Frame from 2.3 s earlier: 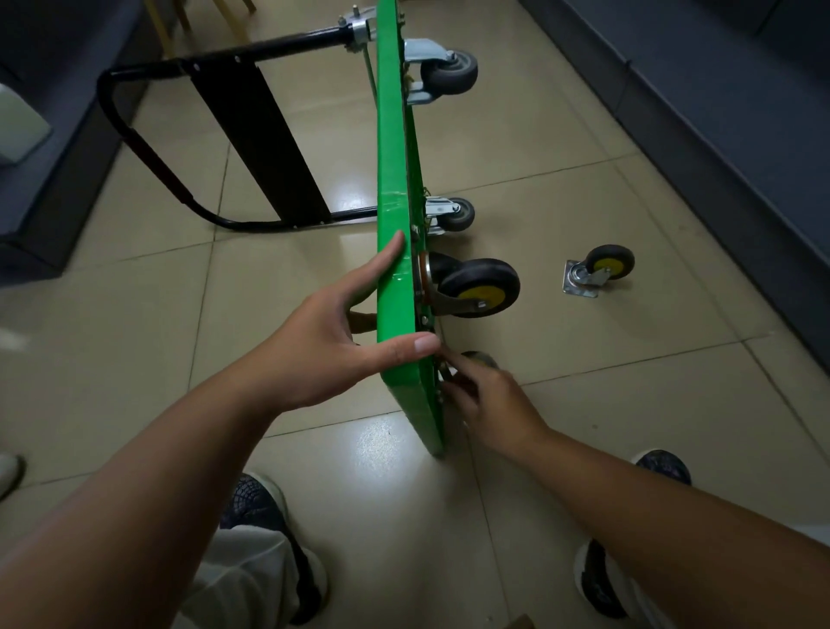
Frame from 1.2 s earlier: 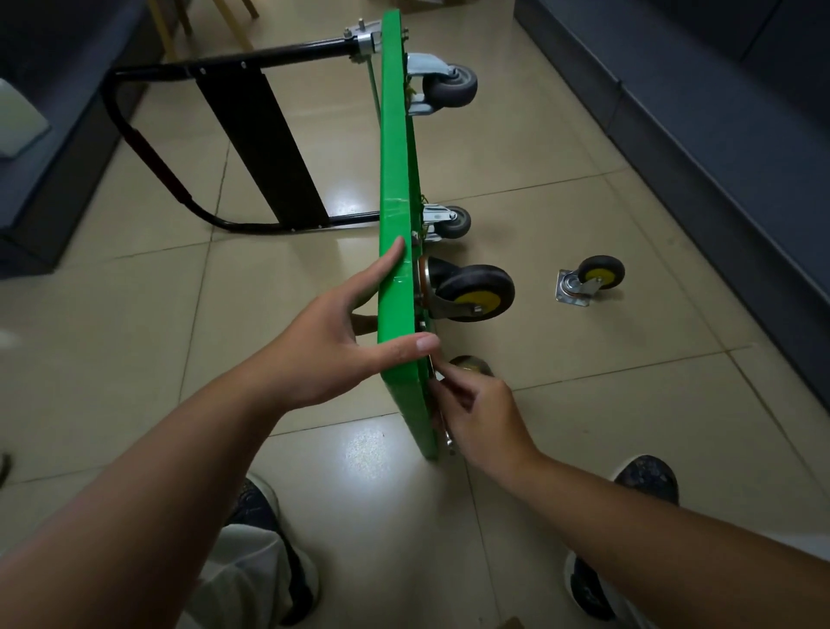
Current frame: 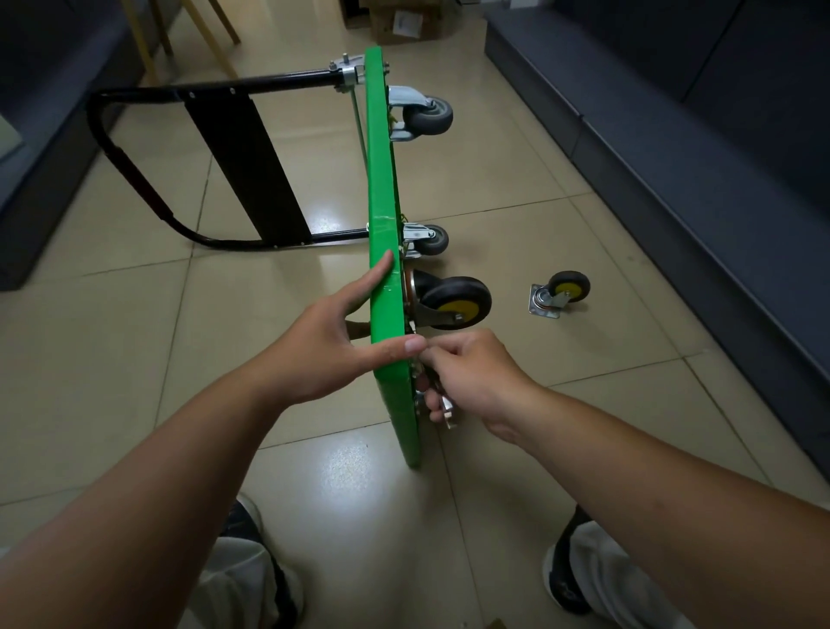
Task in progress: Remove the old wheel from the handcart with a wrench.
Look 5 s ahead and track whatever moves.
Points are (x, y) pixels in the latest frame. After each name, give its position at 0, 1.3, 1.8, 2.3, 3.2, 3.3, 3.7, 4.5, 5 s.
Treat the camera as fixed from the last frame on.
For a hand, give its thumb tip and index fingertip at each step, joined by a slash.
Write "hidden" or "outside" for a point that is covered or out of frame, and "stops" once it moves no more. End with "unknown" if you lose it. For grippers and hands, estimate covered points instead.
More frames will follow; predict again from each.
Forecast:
green handcart with black handle: (385, 227) (388, 225) (415, 245) (406, 247) (414, 263) (414, 262) (400, 254) (372, 260) (368, 260)
silver open-end wrench: (434, 380) (439, 361) (434, 412) (447, 443) (426, 399) (420, 387) (479, 383) (369, 378) (356, 379)
left hand: (418, 347)/(397, 246) (428, 365)/(398, 248) (420, 422)/(403, 308) (416, 296)/(395, 230) (402, 283)/(388, 223) (402, 283)/(388, 221) (382, 288)/(375, 220) (337, 281)/(344, 215) (336, 279)/(345, 212)
right hand: (425, 347)/(404, 351) (444, 353)/(427, 345) (438, 417)/(423, 394) (441, 441)/(426, 389) (426, 412)/(415, 368) (431, 398)/(418, 366) (491, 403)/(470, 364) (372, 375)/(364, 380) (356, 381)/(337, 408)

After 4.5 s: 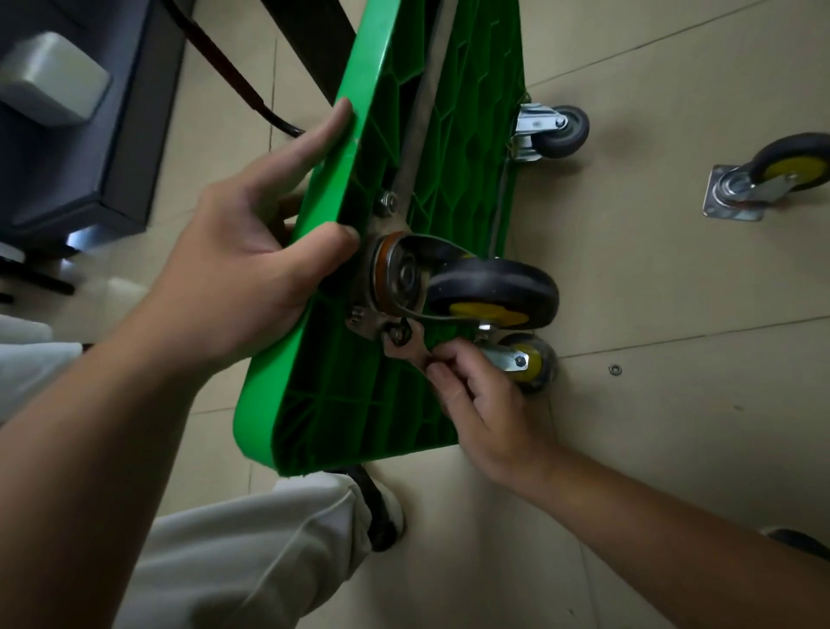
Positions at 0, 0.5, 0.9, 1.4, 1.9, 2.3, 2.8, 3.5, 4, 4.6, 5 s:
silver open-end wrench: (428, 366) (406, 374) (423, 350) (431, 396) (411, 399) (431, 351) (446, 393) (429, 358) (464, 383) (429, 372) (449, 346)
left hand: (350, 229)/(342, 96) (345, 227)/(340, 90) (346, 227)/(339, 95) (359, 226)/(351, 95) (359, 225)/(350, 89) (357, 226)/(351, 91) (370, 223)/(358, 88) (363, 224)/(353, 84) (367, 224)/(360, 82) (363, 221)/(358, 80) (364, 224)/(359, 87)
right hand: (433, 363)/(421, 369) (404, 378)/(379, 417) (425, 349)/(420, 358) (431, 398)/(425, 433) (414, 401)/(399, 453) (442, 349)/(431, 359) (452, 408)/(438, 446) (437, 352)/(423, 369) (472, 391)/(452, 413) (431, 368)/(409, 384) (460, 344)/(450, 346)

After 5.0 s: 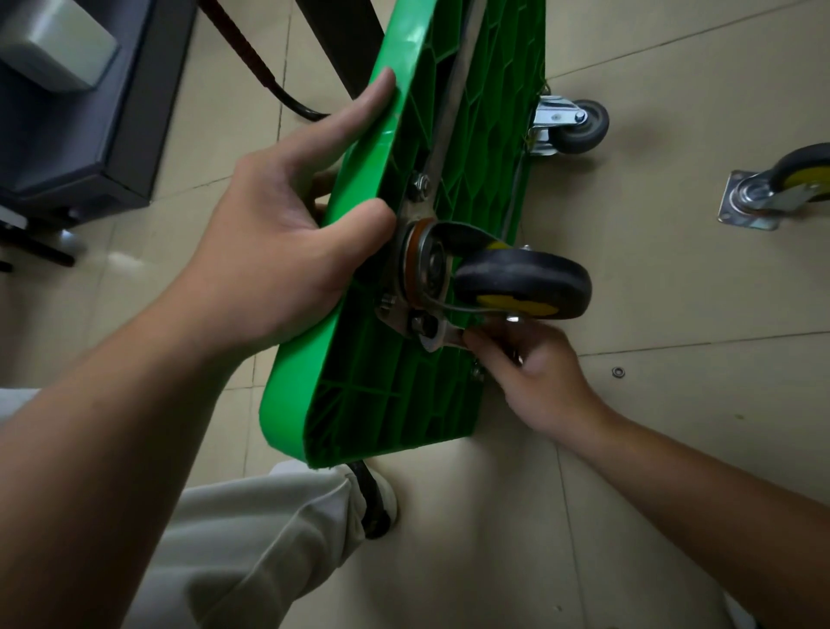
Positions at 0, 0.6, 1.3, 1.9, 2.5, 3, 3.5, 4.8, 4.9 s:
silver open-end wrench: (459, 337) (426, 386) (434, 384) (434, 394) (435, 373) (473, 345) (428, 389) (428, 374) (435, 355)
right hand: (471, 336)/(459, 337) (435, 379)/(411, 426) (443, 377)/(415, 418) (439, 381)/(416, 420) (439, 366)/(434, 417) (480, 345)/(470, 351) (437, 376)/(422, 431) (431, 372)/(405, 406) (438, 356)/(413, 368)

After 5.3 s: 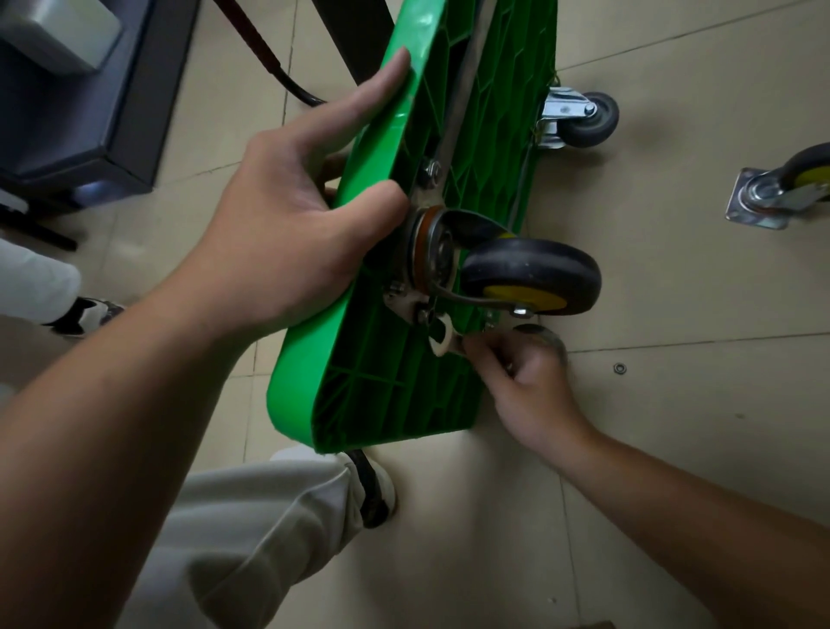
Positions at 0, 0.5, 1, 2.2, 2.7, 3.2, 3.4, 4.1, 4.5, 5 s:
green handcart with black handle: (446, 160) (444, 159) (444, 161) (431, 149) stops
silver open-end wrench: (462, 348) (436, 388) (456, 321) (441, 425) (423, 412) (444, 318) (478, 364) (439, 404) (425, 419) (445, 332)
left hand: (401, 188)/(403, 34) (399, 186)/(402, 36) (396, 188)/(399, 42) (403, 175)/(398, 31) (402, 174)/(398, 32) (400, 175)/(394, 33) (406, 175)/(401, 34) (402, 173)/(398, 32) stops
right hand: (470, 341)/(457, 353) (444, 365)/(408, 402) (460, 320)/(468, 309) (446, 373)/(420, 424) (429, 359)/(408, 414) (450, 314)/(447, 328) (484, 365)/(460, 387) (423, 374)/(424, 424) (405, 363)/(384, 413) (436, 345)/(439, 340)

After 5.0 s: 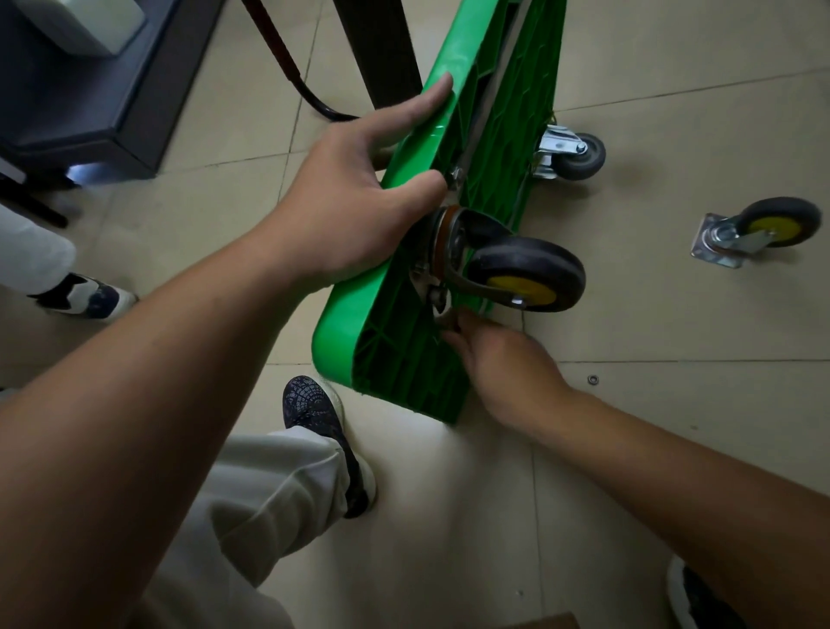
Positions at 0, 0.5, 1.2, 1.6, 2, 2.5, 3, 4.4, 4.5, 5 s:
green handcart with black handle: (459, 158) (468, 123) (455, 133) (450, 129) stops
silver open-end wrench: (447, 322) (541, 354) (460, 366) (433, 385) (470, 335) (421, 392) (433, 395) (457, 392) (442, 392) (422, 387)
left hand: (432, 171)/(444, 62) (447, 173)/(443, 65) (440, 186)/(430, 84) (441, 181)/(432, 85) (437, 174)/(429, 82) (437, 173)/(433, 82) (444, 172)/(436, 80) (446, 171)/(437, 81) (447, 168)/(439, 79) (437, 169)/(430, 80)
right hand: (439, 331)/(440, 329) (542, 364)/(526, 383) (458, 366)/(456, 360) (431, 361)/(430, 351) (451, 334)/(453, 312) (422, 374)/(419, 362) (431, 374)/(427, 357) (458, 373)/(455, 366) (446, 362)/(441, 361) (424, 338)/(416, 354)

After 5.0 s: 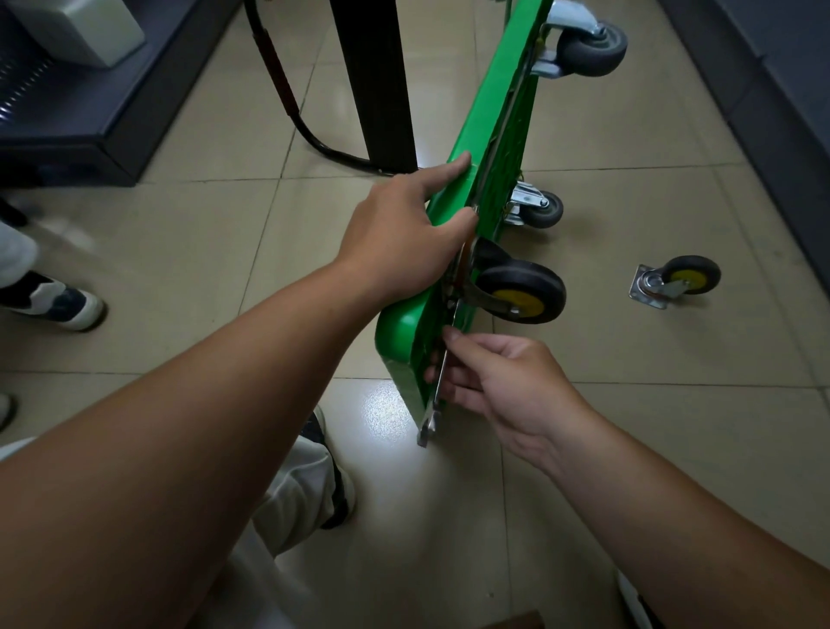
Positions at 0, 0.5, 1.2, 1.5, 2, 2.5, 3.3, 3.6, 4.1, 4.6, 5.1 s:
silver open-end wrench: (438, 376) (438, 373) (468, 342) (466, 361) (483, 383) (456, 383) (501, 361) (526, 426) (517, 484) (522, 472) (515, 481)
right hand: (444, 334)/(433, 349) (444, 350)/(437, 347) (456, 339)/(454, 323) (469, 378)/(465, 370) (471, 335)/(461, 353) (453, 340)/(437, 365) (494, 373)/(493, 363) (513, 426)/(516, 419) (519, 490)/(512, 480) (522, 450)/(517, 460) (522, 471)/(525, 476)

